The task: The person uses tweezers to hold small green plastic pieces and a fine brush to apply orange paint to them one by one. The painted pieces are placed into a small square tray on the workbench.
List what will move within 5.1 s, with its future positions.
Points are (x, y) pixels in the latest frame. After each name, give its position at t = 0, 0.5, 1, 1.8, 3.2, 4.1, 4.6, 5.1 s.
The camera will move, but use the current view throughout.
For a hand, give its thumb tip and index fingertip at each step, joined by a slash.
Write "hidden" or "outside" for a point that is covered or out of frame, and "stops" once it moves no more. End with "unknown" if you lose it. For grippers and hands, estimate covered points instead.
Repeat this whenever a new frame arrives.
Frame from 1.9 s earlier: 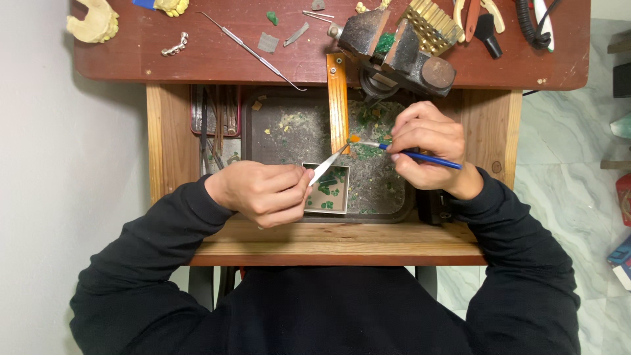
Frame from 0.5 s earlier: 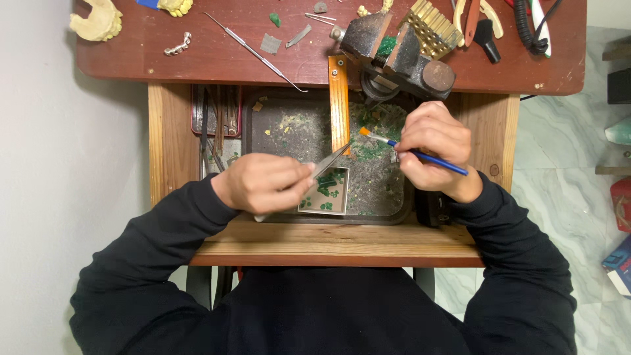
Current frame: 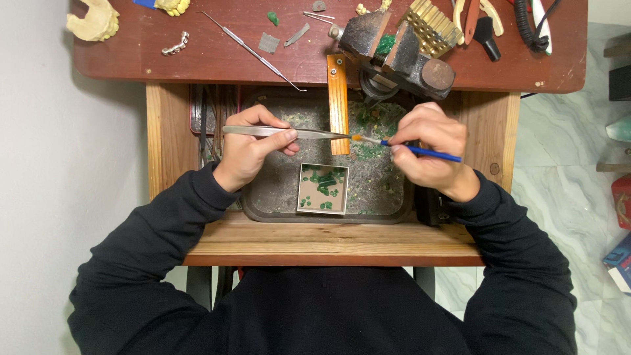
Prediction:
metal tweezers: (284, 133) (284, 133) (285, 133) (284, 131) (250, 150) (267, 157) (287, 154) (331, 174)
blue-handled brush: (406, 148) (406, 154) (404, 159) (394, 168) (416, 159) (407, 159) (399, 146) (409, 132)
left hand: (295, 132)/(287, 127) (296, 133)/(288, 127) (296, 133)/(288, 127) (297, 128)/(288, 127) (285, 162)/(278, 155) (277, 166)/(278, 156) (298, 159)/(295, 153) (337, 174)/(333, 170)
right hand: (394, 142)/(393, 149) (392, 144)/(391, 153) (389, 151)/(389, 160) (381, 162)/(380, 170) (399, 150)/(401, 161) (392, 149)/(394, 161) (391, 147)/(391, 146) (401, 134)/(400, 132)

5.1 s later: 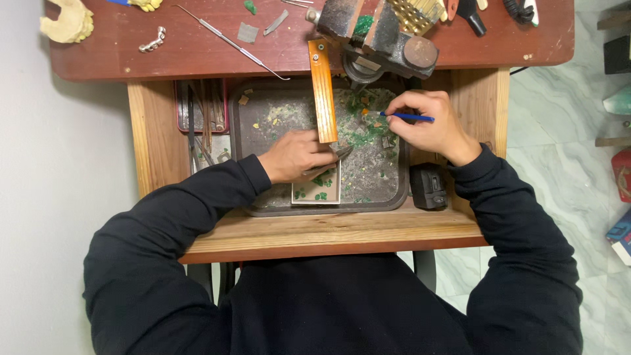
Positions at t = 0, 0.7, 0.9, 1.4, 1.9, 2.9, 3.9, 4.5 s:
metal tweezers: (323, 164) (325, 166) (330, 166) (319, 183) (299, 160) stops
blue-handled brush: (397, 115) (397, 114) (397, 114) (405, 113) (391, 117) (388, 115) (379, 115) (379, 113)
small green piece: hidden (353, 145) (354, 146) (357, 142) (336, 112) stops
left hand: (329, 164)/(325, 160) (331, 166)/(328, 162) (334, 172)/(331, 169) (323, 197)/(326, 187) (301, 173)/(303, 162) (301, 178)/(303, 165) (303, 174)/(303, 163) (305, 172)/(304, 161)
right hand: (390, 118)/(388, 115) (389, 117)/(388, 115) (389, 117)/(389, 114) (396, 110)/(395, 109) (375, 115)/(378, 118) (370, 112)/(371, 117) (365, 115)/(362, 119) (365, 112)/(359, 116)

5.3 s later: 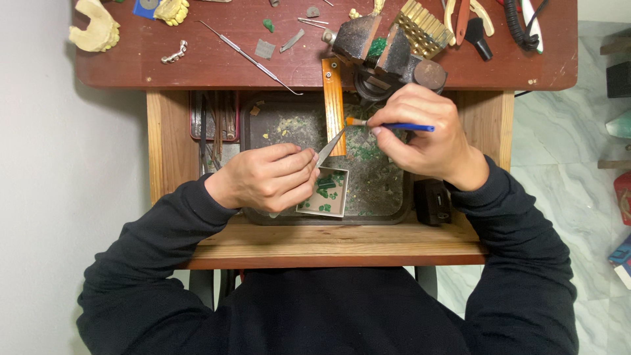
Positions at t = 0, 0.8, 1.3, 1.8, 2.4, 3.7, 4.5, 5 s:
metal tweezers: (310, 172) (310, 171) (303, 165) (283, 127) stops
blue-handled brush: (390, 125) (389, 124) (400, 121) (393, 148) (394, 156) (389, 156) (389, 156) (396, 156)
left hand: (313, 184)/(313, 172) (316, 185)/(313, 172) (304, 170)/(311, 169) (292, 124)/(286, 122) stops
right hand: (375, 122)/(369, 127) (373, 121)/(367, 125) (386, 116)/(379, 119) (381, 147)/(379, 148) (380, 153)/(381, 157) (378, 153)/(375, 155) (379, 153)/(376, 155) (384, 150)/(381, 154)

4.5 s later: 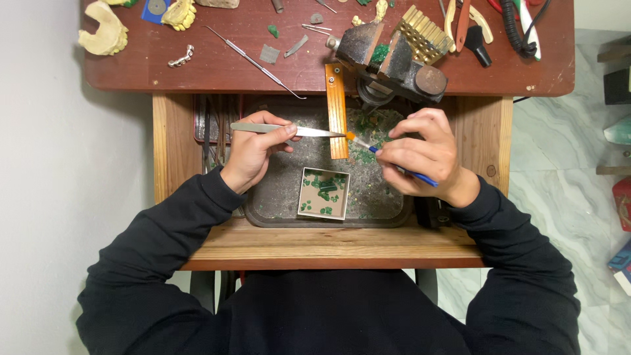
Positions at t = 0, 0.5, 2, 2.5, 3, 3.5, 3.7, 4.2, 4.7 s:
metal tweezers: (287, 130) (289, 130) (293, 191) (308, 182) (322, 127) (327, 123) (328, 122) (303, 127) (267, 128)
blue-handled brush: (391, 160) (398, 159) (424, 154) (427, 146) (442, 138) (439, 138) (438, 137) (438, 140) (421, 145)
small green piece: hidden hidden hidden hidden hidden (360, 126) (360, 126) (353, 124) (341, 121)
left hand: (295, 127)/(290, 125) (296, 126)/(290, 124) (318, 203)/(311, 204) (318, 183)/(315, 185) (330, 130)/(327, 124) (331, 125)/(328, 125) (333, 124)/(329, 125) (318, 129)/(313, 121) (282, 126)/(269, 119)
right hand: (382, 156)/(378, 159) (386, 154)/(383, 158) (407, 151)/(408, 154) (410, 141)/(412, 146) (424, 128)/(426, 135) (421, 129)/(424, 135) (421, 128)/(424, 135) (421, 133)/(422, 139) (407, 141)/(410, 144)

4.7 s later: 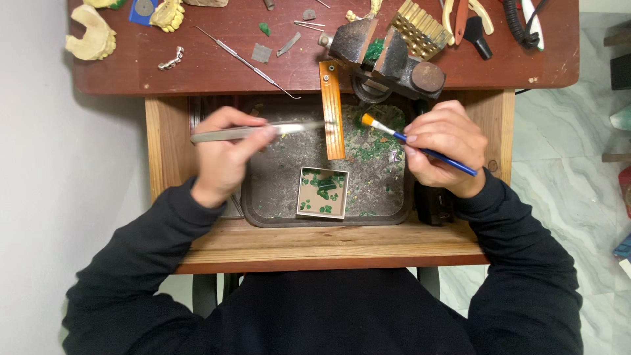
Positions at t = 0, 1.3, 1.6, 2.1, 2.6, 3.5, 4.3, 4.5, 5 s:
metal tweezers: (260, 131) (283, 126) (283, 125) (282, 125) (301, 165) (306, 179) stops
blue-handled brush: (418, 146) (397, 149) (392, 150) (390, 147) (412, 141) (402, 142) stops
small green piece: (335, 122) (347, 123) (344, 123) (343, 123) (347, 127) (348, 137) stops
left hand: (275, 129)/(262, 122) (297, 124)/(287, 118) (296, 124)/(287, 117) (296, 124)/(287, 118) (302, 171)/(307, 169) (303, 194)/(304, 185) stops
right hand: (403, 142)/(406, 145) (383, 145)/(385, 147) (378, 148)/(380, 150) (377, 145)/(381, 148) (397, 132)/(400, 138) (385, 134)/(389, 140) stops

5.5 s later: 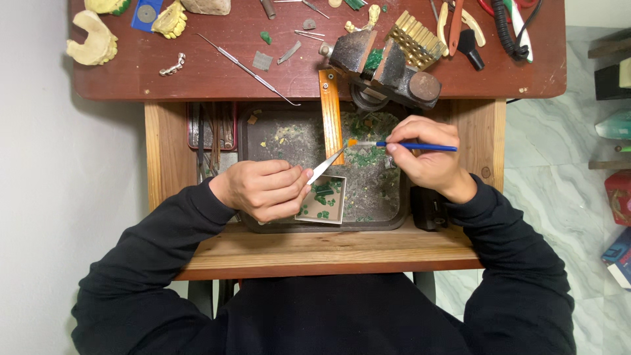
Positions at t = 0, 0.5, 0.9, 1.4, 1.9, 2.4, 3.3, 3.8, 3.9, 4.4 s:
blue-handled brush: (402, 145) (403, 148) (402, 150) (400, 153) (399, 150) (402, 147) (403, 148) (381, 150) (377, 147) (390, 145)
right hand: (386, 139)/(392, 145) (389, 145)/(390, 148) (387, 148)/(390, 151) (384, 150)/(387, 155) (384, 146)/(388, 152) (388, 144)/(390, 149) (387, 143)/(391, 149) (370, 149)/(372, 150) (365, 147)/(368, 146) (379, 142)/(379, 144)

